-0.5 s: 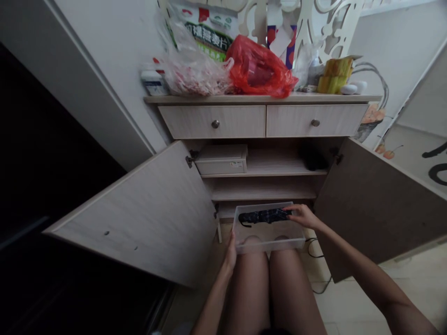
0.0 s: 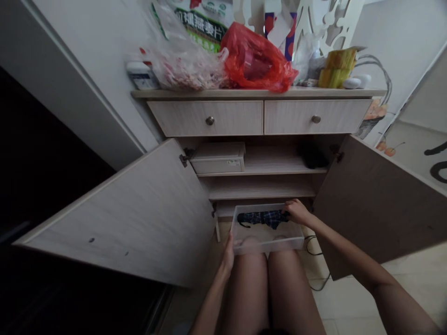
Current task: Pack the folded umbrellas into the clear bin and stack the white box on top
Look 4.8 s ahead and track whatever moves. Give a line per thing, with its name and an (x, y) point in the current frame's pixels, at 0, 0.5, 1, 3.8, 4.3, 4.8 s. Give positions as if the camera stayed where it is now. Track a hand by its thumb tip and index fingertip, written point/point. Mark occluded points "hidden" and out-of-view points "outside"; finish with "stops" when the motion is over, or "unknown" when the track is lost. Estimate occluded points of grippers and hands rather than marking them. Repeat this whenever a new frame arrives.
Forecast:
dark folded umbrella: (309, 156) (309, 158) (298, 164) (267, 230) stops
dark navy folded umbrella: (318, 156) (318, 156) (318, 156) (275, 237) (268, 242) (267, 240)
right hand: (286, 217)/(281, 213) (306, 167)/(309, 162) (309, 173)/(308, 169) (300, 231)/(296, 227) (289, 220)/(287, 217) (291, 220)/(283, 222)

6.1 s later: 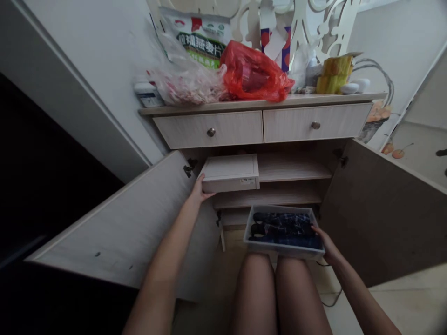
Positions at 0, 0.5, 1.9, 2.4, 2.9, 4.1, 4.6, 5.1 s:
blue plaid folded umbrella: (282, 219) (301, 182) hidden hidden hidden hidden hidden hidden
dark folded umbrella: (283, 230) (299, 192) hidden hidden hidden hidden hidden hidden
dark navy folded umbrella: (284, 241) (297, 203) hidden hidden hidden hidden hidden hidden
clear plastic bin: (284, 232) (299, 193) hidden hidden hidden hidden hidden hidden
white box: (230, 173) (226, 190) (263, 175) (266, 168) (264, 164) (263, 157) stops
light wood cabinet door: (148, 227) (148, 227) (148, 227) (148, 227) (148, 227) (148, 227) (148, 227) (179, 222)
light wood cabinet door: (379, 214) (379, 214) (379, 214) (379, 214) (379, 214) (379, 214) (379, 214) (354, 210)
left hand: (206, 174)/(206, 177) (193, 195)/(195, 195) (234, 179)/(235, 182) unknown
right hand: (310, 225)/(306, 226) (326, 196)/(323, 193) (301, 163)/(284, 169) (299, 159)/(289, 163) (283, 167)/(287, 168) (296, 172)/(300, 169) unknown

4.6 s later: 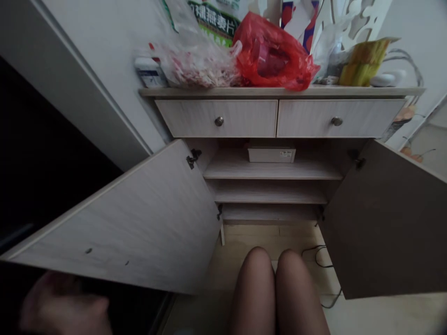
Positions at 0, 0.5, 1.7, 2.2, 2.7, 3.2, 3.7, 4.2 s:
light wood cabinet door: (145, 221) (181, 216) (231, 186) (230, 184) (231, 189) (231, 189) (231, 189) (230, 186)
light wood cabinet door: (391, 221) (366, 216) (317, 185) (317, 184) (321, 190) (321, 190) (321, 190) (316, 187)

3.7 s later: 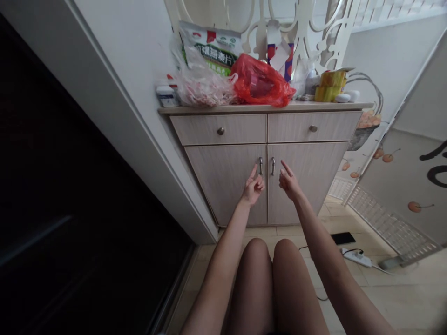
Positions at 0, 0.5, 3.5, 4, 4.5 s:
white box: hidden hidden (240, 163) (225, 165) (225, 165)
light wood cabinet door: (230, 186) (229, 185) (156, 214) stops
light wood cabinet door: (304, 183) (302, 183) (337, 195) stops
left hand: (260, 175)/(257, 166) (261, 171)/(262, 170) (232, 170)/(230, 165) (227, 168)/(225, 163) (228, 168)/(226, 163)
right hand: (279, 172)/(279, 163) (272, 168)/(273, 171) unknown

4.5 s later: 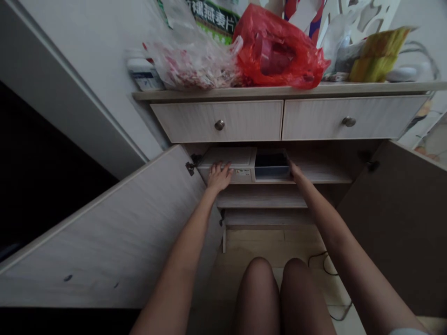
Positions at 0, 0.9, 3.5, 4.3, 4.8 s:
clear plastic bin: (271, 166) (284, 165) stops
left hand: (231, 170)/(229, 163) (231, 169)/(229, 163) (232, 170)/(229, 163) (232, 168)/(229, 161) outside
right hand: (287, 159)/(283, 164) (284, 150)/(288, 145) (314, 166)/(335, 159) unknown

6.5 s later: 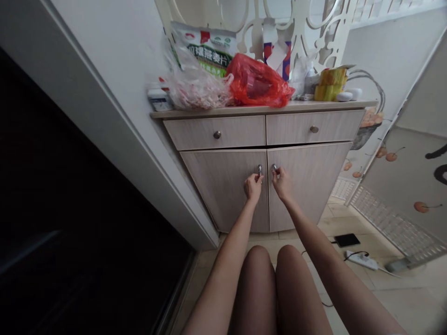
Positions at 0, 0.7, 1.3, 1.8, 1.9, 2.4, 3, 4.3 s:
light wood cabinet door: (230, 191) (228, 188) (229, 190) (229, 194) (229, 194) (229, 194) (230, 192) (225, 203)
light wood cabinet door: (306, 186) (305, 185) (305, 186) (307, 190) (307, 190) (307, 190) (305, 188) (317, 196)
left hand: (262, 177)/(261, 177) (262, 172)/(261, 172) (263, 176)/(264, 173) (256, 192)/(254, 210) (246, 174)/(249, 193) (245, 162)/(250, 181) (260, 167)/(258, 171) (242, 205)/(245, 205)
right hand: (274, 170)/(275, 173) (273, 167)/(274, 168) (272, 167)/(273, 168) (269, 187)/(279, 197) (279, 164)/(285, 180) (289, 157)/(288, 175) (272, 166)/(274, 170) (299, 198)/(295, 200)

